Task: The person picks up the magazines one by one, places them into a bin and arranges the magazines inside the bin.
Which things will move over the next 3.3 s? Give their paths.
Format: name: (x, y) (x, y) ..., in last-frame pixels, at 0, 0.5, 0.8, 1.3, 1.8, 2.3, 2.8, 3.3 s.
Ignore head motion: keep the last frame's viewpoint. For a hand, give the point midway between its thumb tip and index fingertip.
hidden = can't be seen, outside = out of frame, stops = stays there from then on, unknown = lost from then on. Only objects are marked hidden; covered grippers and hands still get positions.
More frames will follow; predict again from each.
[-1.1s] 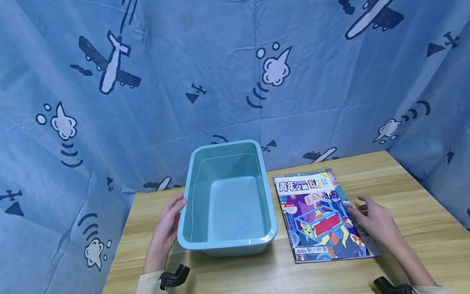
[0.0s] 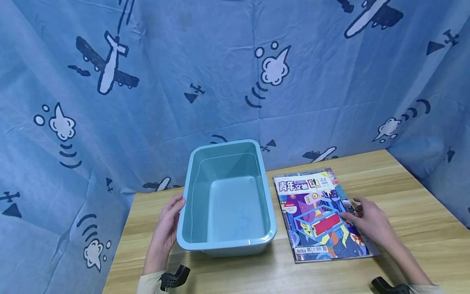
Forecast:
purple illustrated magazine with white title band: (317, 214) (317, 213) (318, 213) (318, 213) (321, 213) (325, 213) (325, 213) (329, 213)

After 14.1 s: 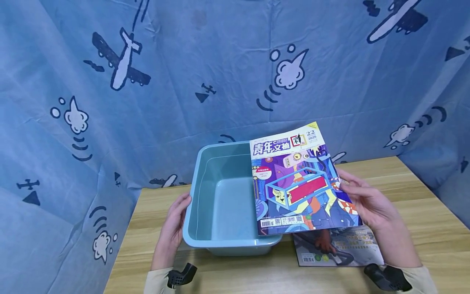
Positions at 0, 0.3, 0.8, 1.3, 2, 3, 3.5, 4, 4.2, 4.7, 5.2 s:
purple illustrated magazine with white title band: (297, 176) (297, 177) (297, 178) (298, 178) (287, 179) (275, 180) (270, 181) (266, 181) (266, 180) (262, 178) (260, 178)
left hand: (200, 194) (205, 192) (211, 189) (215, 189) stops
right hand: (341, 176) (341, 177) (343, 176) (343, 177) (331, 178) (317, 176) (311, 174) (306, 173) (306, 172) (303, 170) (301, 171)

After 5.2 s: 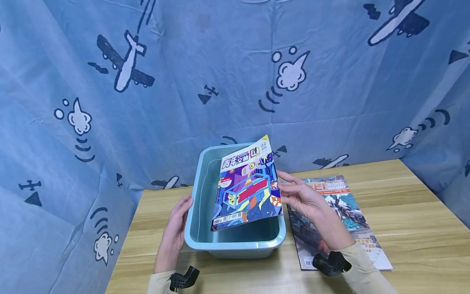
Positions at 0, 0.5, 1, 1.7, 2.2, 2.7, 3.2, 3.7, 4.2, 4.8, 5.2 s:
purple illustrated magazine with white title band: (246, 184) (244, 182) (241, 182) (239, 183) (238, 184) (237, 186) (236, 187) (237, 189) (238, 193) (245, 213) (245, 213)
right hand: (285, 176) (283, 176) (280, 176) (277, 175) (277, 176) (274, 177) (273, 177) (271, 178) (269, 182) (273, 175) (275, 174)

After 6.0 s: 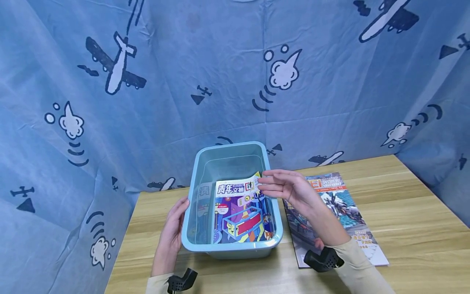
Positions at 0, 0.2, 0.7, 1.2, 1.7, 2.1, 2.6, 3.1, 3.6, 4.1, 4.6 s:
right hand: (275, 172) (277, 172) (284, 173) (290, 172) (300, 172) (308, 174) (317, 175) (330, 176) (342, 178) (351, 182) (354, 186)

